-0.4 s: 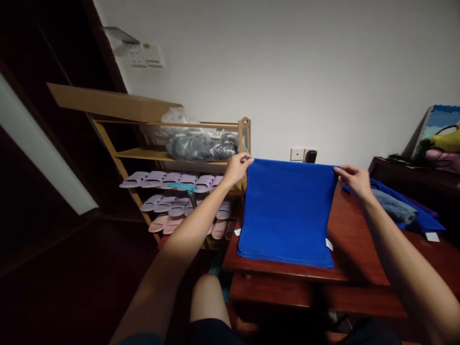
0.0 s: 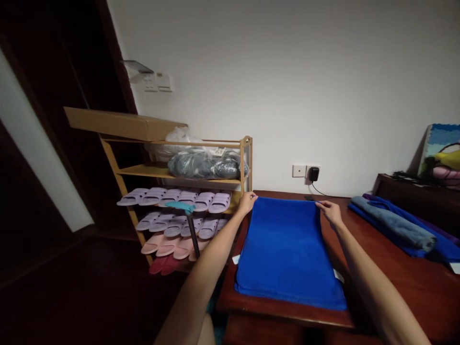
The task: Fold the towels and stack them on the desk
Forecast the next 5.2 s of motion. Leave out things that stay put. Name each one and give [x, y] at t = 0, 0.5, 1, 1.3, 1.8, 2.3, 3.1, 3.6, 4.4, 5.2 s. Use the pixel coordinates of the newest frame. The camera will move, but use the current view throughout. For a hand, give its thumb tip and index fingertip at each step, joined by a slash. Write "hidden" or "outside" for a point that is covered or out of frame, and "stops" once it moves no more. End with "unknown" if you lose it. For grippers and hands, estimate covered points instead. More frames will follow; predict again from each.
bright blue towel: [286, 245] [286, 252] [287, 248] [287, 248] [287, 248] [290, 250] [281, 220] [279, 212] [277, 207] [277, 207]
gray-blue towel: [394, 223] [394, 223] [394, 223] [394, 223] [394, 223] [394, 223] [394, 223] [394, 223] [394, 223] [375, 212]
left hand: [257, 197]/[257, 199] [275, 215]/[273, 206] [279, 250]/[279, 230] [277, 265]/[278, 244] [277, 268]/[279, 245] [273, 276]/[278, 252] [271, 242]/[272, 228] [271, 234]/[269, 222] [271, 227]/[269, 217] [270, 226]/[268, 216]
right hand: [316, 201]/[316, 204] [294, 217]/[296, 210] [294, 251]/[294, 234] [288, 244]/[288, 229] [280, 214]/[286, 209] [290, 246]/[293, 229] [289, 241]/[290, 226] [276, 239]/[280, 226] [337, 222]/[338, 214] [383, 230]/[388, 223]

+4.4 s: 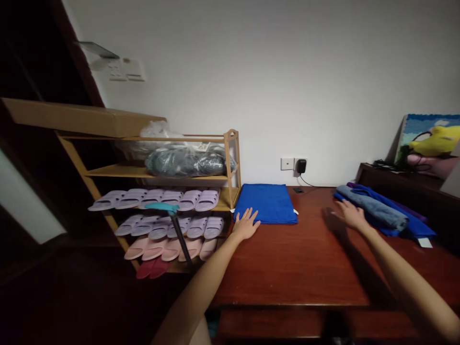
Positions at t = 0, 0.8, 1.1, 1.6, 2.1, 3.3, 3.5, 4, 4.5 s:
gray-blue towel: [374, 207] [359, 201] [329, 213] [298, 262] [291, 256] [285, 268] [296, 265] [288, 261] [284, 263]
left hand: [262, 222]/[259, 212] [261, 221]/[259, 211] [261, 221]/[259, 211] [271, 226]/[272, 215] [258, 290]/[284, 276] [245, 302]/[270, 281] [268, 313]/[288, 286] [265, 289]/[272, 267] [265, 296]/[275, 282]
right hand: [325, 212]/[326, 205] [367, 217]/[371, 210] [338, 238]/[330, 232] [329, 294]/[311, 263] [327, 249]/[315, 234] [329, 257]/[312, 238] [323, 235]/[310, 226] [287, 210]/[279, 203] [270, 235]/[271, 231]

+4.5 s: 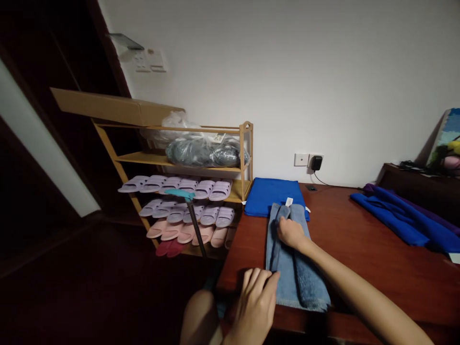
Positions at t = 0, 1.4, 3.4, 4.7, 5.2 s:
gray-blue towel: [293, 259] [327, 268] [302, 267] [303, 245] [310, 252]
left hand: [272, 289]/[283, 276] [267, 282]/[271, 257] [223, 210]/[222, 215] [233, 203]/[232, 203] [245, 277]/[258, 251]
right hand: [278, 229]/[280, 226] [376, 253]/[377, 239] unknown

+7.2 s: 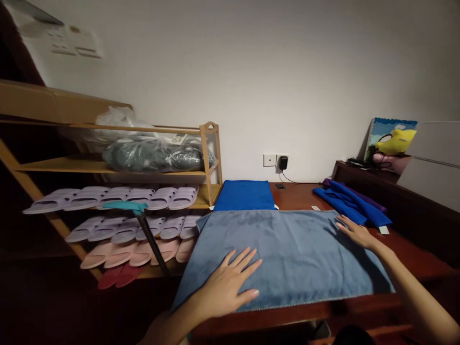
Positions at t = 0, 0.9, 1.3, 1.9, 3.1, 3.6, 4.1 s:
gray-blue towel: [284, 255] [284, 255] [284, 255] [284, 255] [284, 256] [285, 254] [314, 227]
left hand: [254, 295]/[264, 263] [256, 298]/[264, 265] [256, 298]/[263, 264] [252, 266]/[259, 241] [280, 204]/[278, 203] [277, 187]/[274, 186] [262, 169]/[263, 162]
right hand: [339, 225]/[338, 218] [322, 220]/[326, 212] [321, 248]/[319, 232] [355, 269]/[351, 264] unknown

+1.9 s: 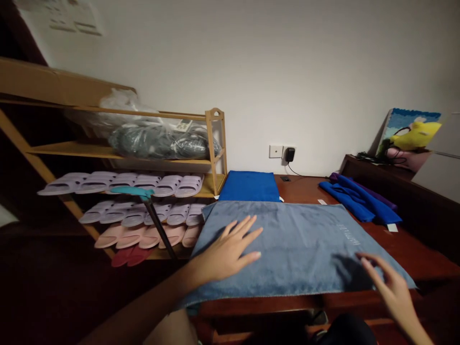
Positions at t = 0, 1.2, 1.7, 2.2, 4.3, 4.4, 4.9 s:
gray-blue towel: [291, 246] [287, 246] [290, 245] [325, 221] hidden hidden [270, 262]
left hand: [257, 255]/[264, 230] [284, 195]/[283, 194] [283, 177]/[280, 177] [269, 158]/[271, 151] [172, 164]/[174, 172] [184, 174]/[185, 184] [222, 177]/[220, 184]

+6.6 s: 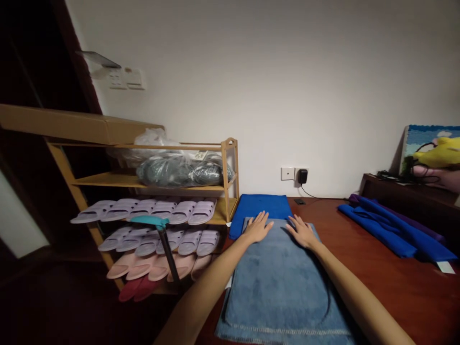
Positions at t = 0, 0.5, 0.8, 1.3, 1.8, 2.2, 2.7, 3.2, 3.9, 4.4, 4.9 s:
gray-blue towel: [283, 276] [283, 276] [283, 276] [283, 276] [283, 276] [283, 276] [283, 276] [285, 281] [289, 294] [294, 313] [301, 313]
left hand: [272, 225]/[268, 216] [265, 236]/[261, 224] [252, 319]/[265, 284] [227, 335]/[245, 323] [220, 330]/[232, 328] [234, 313]/[247, 301] [253, 306]/[259, 273] [258, 239]/[255, 225] [260, 254]/[257, 236] [263, 281]/[259, 255] [256, 246]/[256, 239]
right hand: [287, 227]/[290, 218] [298, 237]/[303, 226] [325, 322]/[315, 283] outside/[345, 325] outside/[350, 327] outside/[345, 315] [345, 332]/[326, 295] [287, 247]/[289, 231] unknown

